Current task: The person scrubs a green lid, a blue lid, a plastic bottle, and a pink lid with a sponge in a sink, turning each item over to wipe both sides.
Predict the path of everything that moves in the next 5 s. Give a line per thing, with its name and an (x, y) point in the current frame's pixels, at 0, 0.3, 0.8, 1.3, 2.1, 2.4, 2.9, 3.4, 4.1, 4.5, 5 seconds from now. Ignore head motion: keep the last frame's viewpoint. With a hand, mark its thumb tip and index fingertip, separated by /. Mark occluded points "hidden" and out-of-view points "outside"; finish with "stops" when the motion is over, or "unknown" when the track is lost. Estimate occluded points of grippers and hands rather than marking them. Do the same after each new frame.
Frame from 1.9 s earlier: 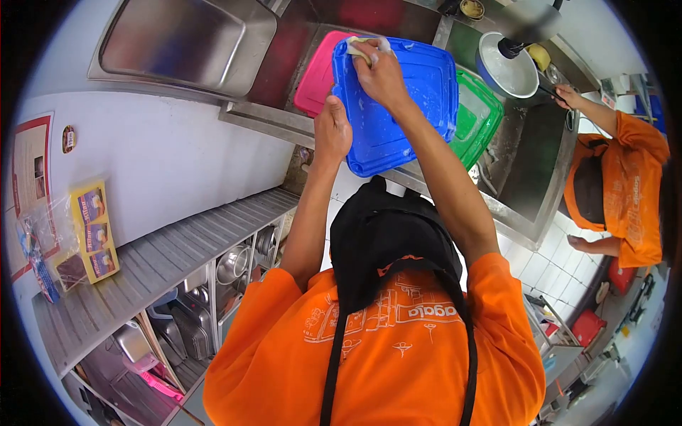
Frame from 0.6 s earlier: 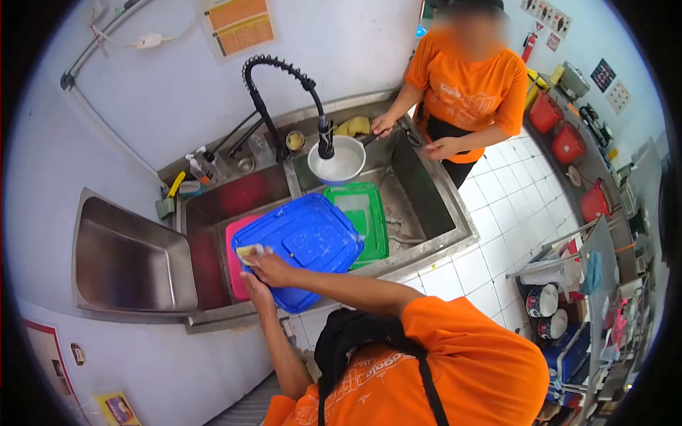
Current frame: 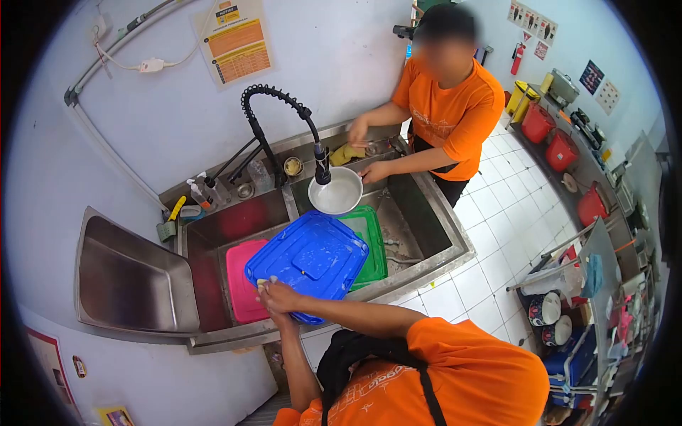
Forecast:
yellow sponge: (264, 284) (282, 297) (270, 276) (276, 278) (326, 298) (337, 280) (331, 274) (300, 274) (299, 246) (299, 248) (336, 253)
left hand: (264, 292)/(269, 283) (259, 292)/(271, 277) (259, 286)/(274, 274) (265, 280)/(278, 272) (278, 275)/(279, 271) (270, 276)/(273, 273) (267, 288)/(272, 284) (268, 290)/(275, 290) (273, 300)/(269, 304) (304, 280)/(289, 272) (306, 277)/(294, 266)
right hand: (262, 287)/(265, 288) (285, 306)/(285, 303) (270, 283)/(266, 276) (275, 277)/(277, 278) (328, 301)/(327, 299) (337, 282)/(338, 282) (332, 277)/(330, 271) (302, 287)/(300, 271) (290, 259)/(298, 245) (302, 254)/(303, 245) (335, 261)/(339, 250)

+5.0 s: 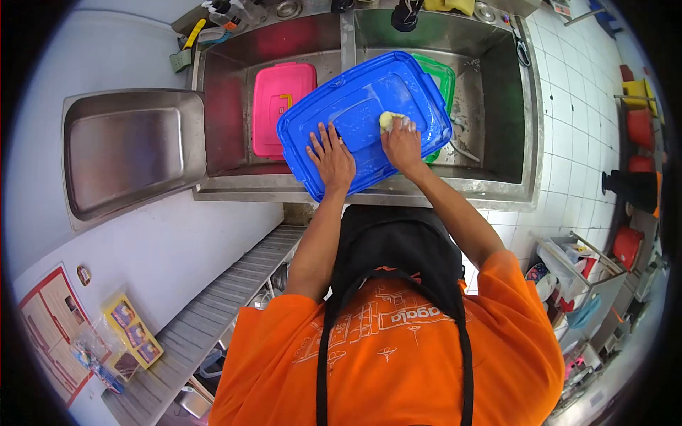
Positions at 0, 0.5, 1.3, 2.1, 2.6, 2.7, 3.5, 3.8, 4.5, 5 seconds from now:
blue plastic lid: (363, 121) (370, 117) (366, 112) stops
yellow sponge: (391, 121) (367, 84) (361, 66) (422, 87) (407, 138) (400, 144) (402, 142) (371, 159) (402, 102) (405, 113)
right hand: (386, 131)/(395, 118) (363, 88)/(369, 80) (358, 69)/(366, 60) (421, 92)/(426, 86) (403, 145)/(410, 137) (395, 152)/(401, 143) (399, 148)/(404, 143) (371, 168)/(375, 160) (404, 118)/(400, 94) (399, 129)/(404, 107)

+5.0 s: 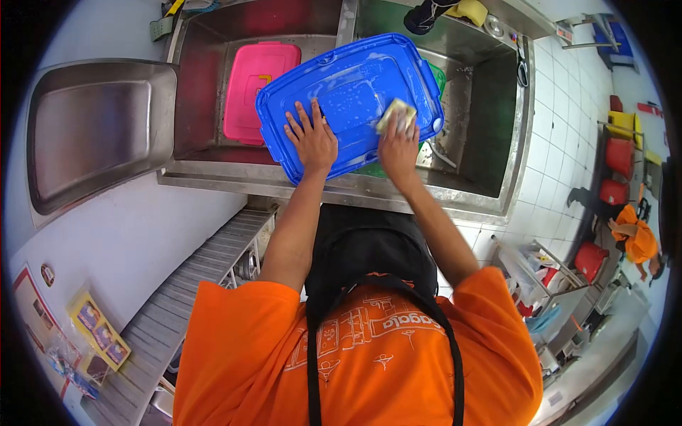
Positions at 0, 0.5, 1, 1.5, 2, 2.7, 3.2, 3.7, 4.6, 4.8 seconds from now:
blue plastic lid: (350, 104) (344, 104) (309, 100) (285, 111) (377, 139) (418, 97) (399, 106) stops
yellow sponge: (396, 115) (448, 122) (415, 128) (373, 123) hidden hidden (447, 146) (401, 137) (426, 145) (425, 142)
pink plastic lid: (260, 93) (260, 93) (260, 93) (260, 93) (260, 93) (260, 93) (260, 93) (260, 93) (242, 77) (240, 76)
left hand: (324, 117)/(313, 96) (286, 127)/(256, 117) (241, 143)/(232, 136) (294, 251)/(263, 233) (398, 236)/(408, 235) (420, 140)/(441, 131) (389, 145)/(395, 142) (325, 65)/(330, 66) (253, 70)/(240, 72) (263, 71)/(244, 62)
right hand: (387, 130)/(396, 108) (439, 125)/(448, 119) (413, 112)/(401, 107) (383, 109)/(372, 104) (368, 110)/(360, 108) (436, 130)/(428, 127) (454, 144)/(449, 142) (399, 140)/(399, 134) (431, 144)/(431, 143) (432, 143)/(429, 141)

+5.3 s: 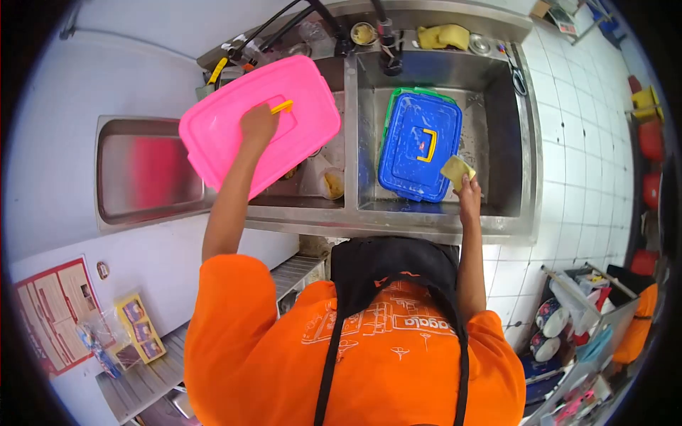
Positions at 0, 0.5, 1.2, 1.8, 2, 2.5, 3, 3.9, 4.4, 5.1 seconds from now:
yellow sponge: (457, 171) (447, 164) (379, 182) (396, 151) (372, 176) (366, 183) (373, 102) (368, 132) (351, 98) (319, 138)
pink plastic lid: (262, 126) (266, 155) (348, 176) (347, 161) (349, 156) (351, 154) (343, 152) (340, 153) (332, 156) (332, 160)
left hand: (273, 109)/(265, 112) (287, 145)/(272, 151) (351, 166)/(343, 152) (362, 151)/(346, 130) (363, 147)/(347, 126) (363, 146)/(346, 125) (366, 149)/(345, 123) (350, 142)/(334, 121) (283, 170)/(286, 175) (286, 165)/(293, 168)
right hand: (465, 172)/(461, 167) (456, 168)/(452, 160) (372, 202)/(371, 179) (393, 165)/(393, 156) (375, 186)/(372, 179) (364, 195)/(366, 189) (374, 106)/(372, 101) (370, 144)/(366, 138) (347, 100)/(346, 95) (320, 146)/(318, 139)

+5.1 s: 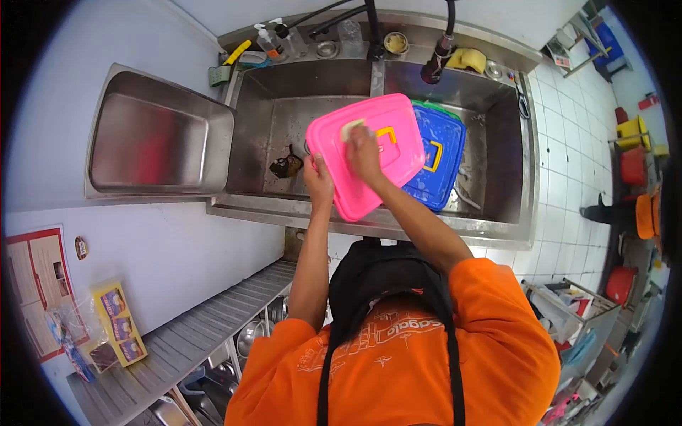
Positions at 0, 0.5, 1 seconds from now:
yellow sponge: (353, 130) (353, 173) (352, 177)
right hand: (352, 138)/(351, 131) (355, 177)/(352, 170) (353, 184)/(347, 176)

